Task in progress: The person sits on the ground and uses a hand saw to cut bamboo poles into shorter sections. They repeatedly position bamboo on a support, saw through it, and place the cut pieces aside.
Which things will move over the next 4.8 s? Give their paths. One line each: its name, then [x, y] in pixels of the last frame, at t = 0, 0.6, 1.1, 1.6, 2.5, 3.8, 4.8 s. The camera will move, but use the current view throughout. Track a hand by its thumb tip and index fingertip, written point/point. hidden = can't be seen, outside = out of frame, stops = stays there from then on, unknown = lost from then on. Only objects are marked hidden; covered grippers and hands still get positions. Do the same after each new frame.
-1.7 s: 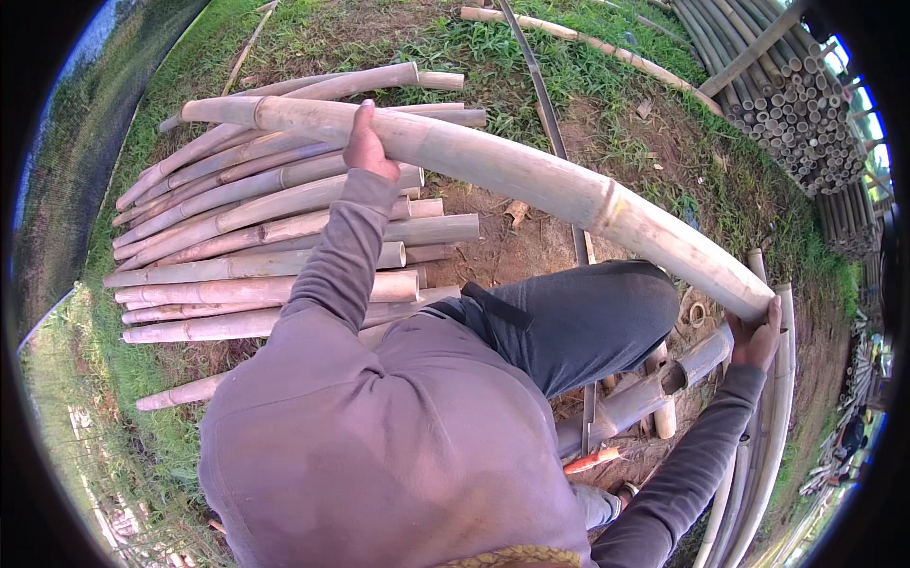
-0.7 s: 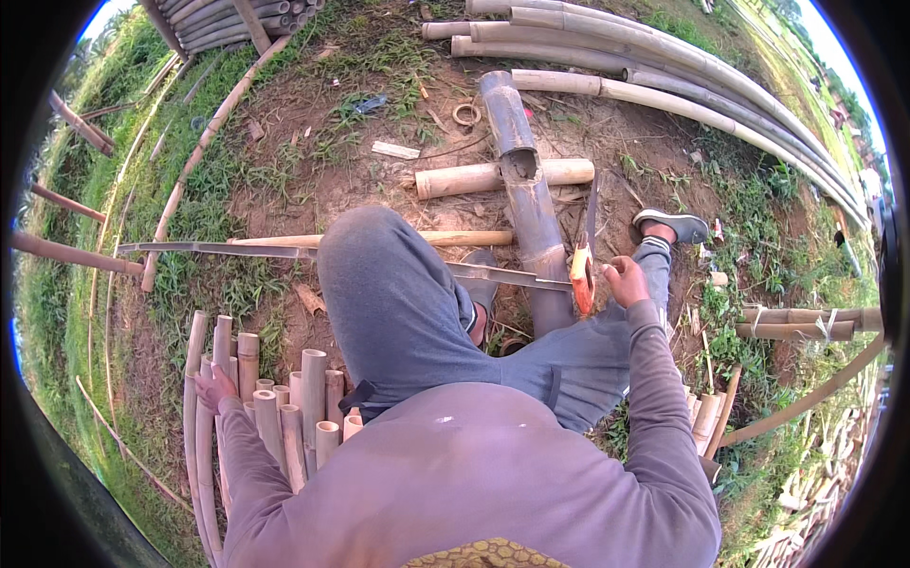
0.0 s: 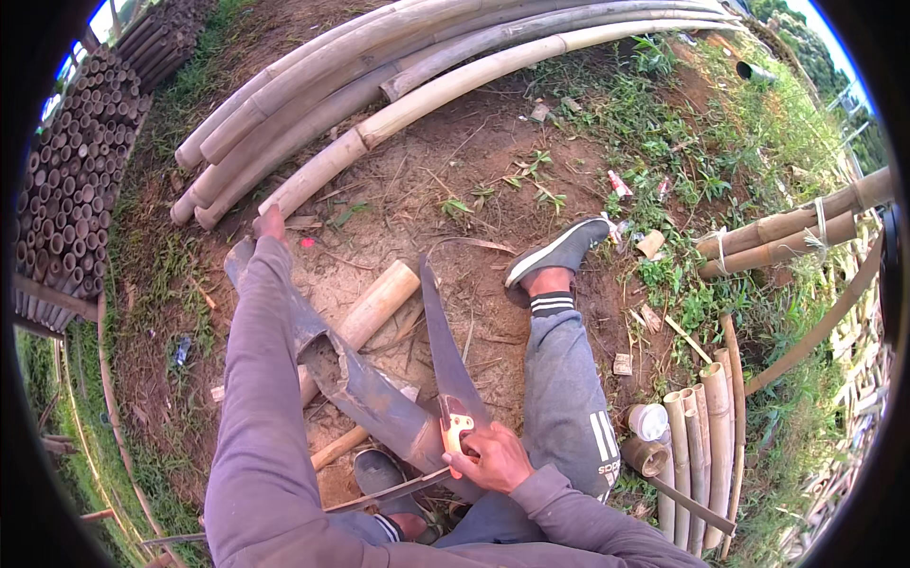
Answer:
long pale bamboo pole with brown scars: [462, 78] [462, 78] [462, 78] [445, 273] [316, 344] [236, 430] [191, 522]
hand saw with orange handle: [451, 381] [445, 377] [465, 400] [476, 457] stops
thin bamboo measuring strip: [363, 501] [363, 501] [363, 501] [363, 501] [363, 501] [264, 487] [234, 513]
left hand: [270, 200]/[266, 211] [235, 186]/[235, 192] [150, 305]/[156, 303] [154, 522]/[161, 515] [152, 496]/[162, 490] [240, 444]/[214, 418] [249, 523]/[225, 516]
right hand: [445, 461]/[470, 459] [439, 448]/[463, 448] [472, 408]/[480, 407] [480, 308]/[474, 300] [408, 456]/[413, 428] [372, 436]/[354, 431] [347, 456]/[323, 438]

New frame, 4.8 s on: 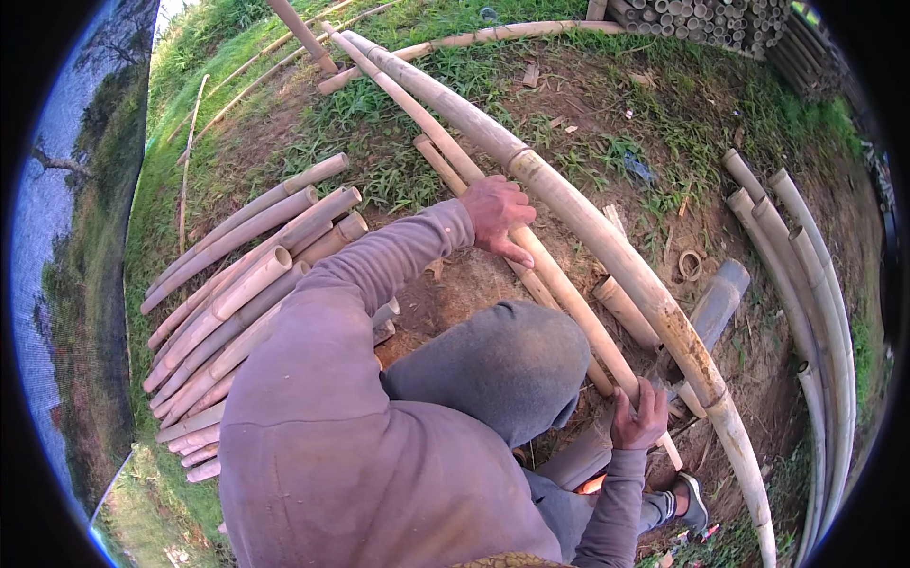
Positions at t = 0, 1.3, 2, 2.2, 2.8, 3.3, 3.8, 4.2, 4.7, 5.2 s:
long pale bamboo pole with brown scars: [630, 270] [630, 270] [695, 340] [690, 350] [693, 362] stops
hand saw with orange handle: [591, 484] [591, 484] [591, 484] [605, 481] [645, 471] [646, 510] [634, 534] [639, 524] stops
thin bamboo measuring strip: [529, 244] [556, 244] [659, 291] [658, 299] [661, 296] [661, 302] [661, 299] [659, 299] [661, 302] [662, 306]
left hand: [526, 268]/[514, 224] [554, 273]/[539, 230] [618, 279]/[635, 271] [616, 275]/[635, 268] [619, 267]/[636, 260] [618, 262]/[635, 256] [618, 259]/[635, 254] [619, 261]/[637, 256] stops
right hand: [616, 393]/[640, 379] [639, 395]/[662, 382] [673, 350]/[690, 340] [668, 396]/[692, 399] [597, 471]/[605, 478] [603, 521]/[614, 513] [575, 558]/[596, 556] [582, 544]/[603, 541] stops

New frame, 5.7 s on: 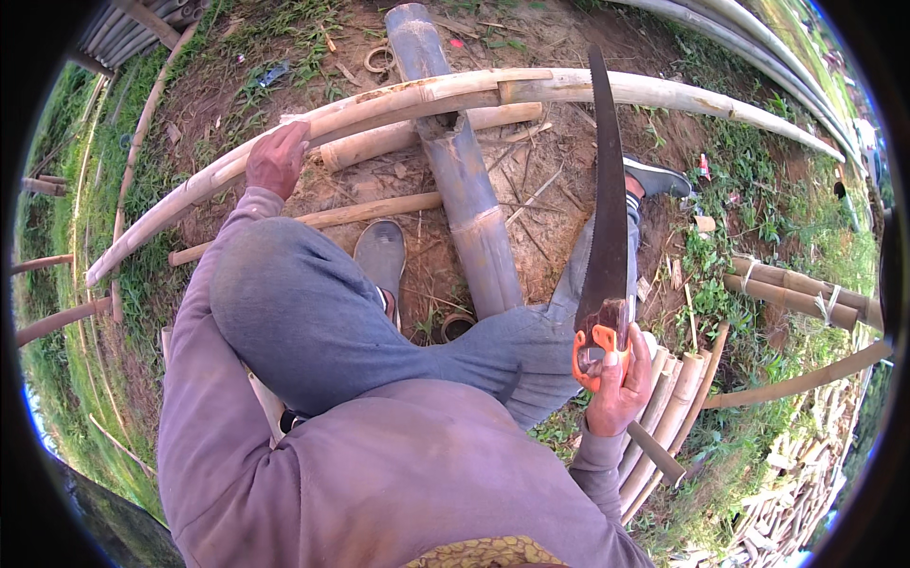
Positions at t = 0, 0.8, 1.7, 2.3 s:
hand saw with orange handle: [609, 256] [543, 136] [524, 132] [521, 120]
thin bamboo measuring strip: [316, 125] [372, 259] stops
left hand: [300, 148]/[303, 124] [468, 87]/[453, 69] [495, 76]/[456, 86] [495, 81]/[459, 84]
right hand: [608, 357]/[629, 326] [548, 211]/[582, 189] [534, 209]/[565, 183] [538, 195]/[562, 169]

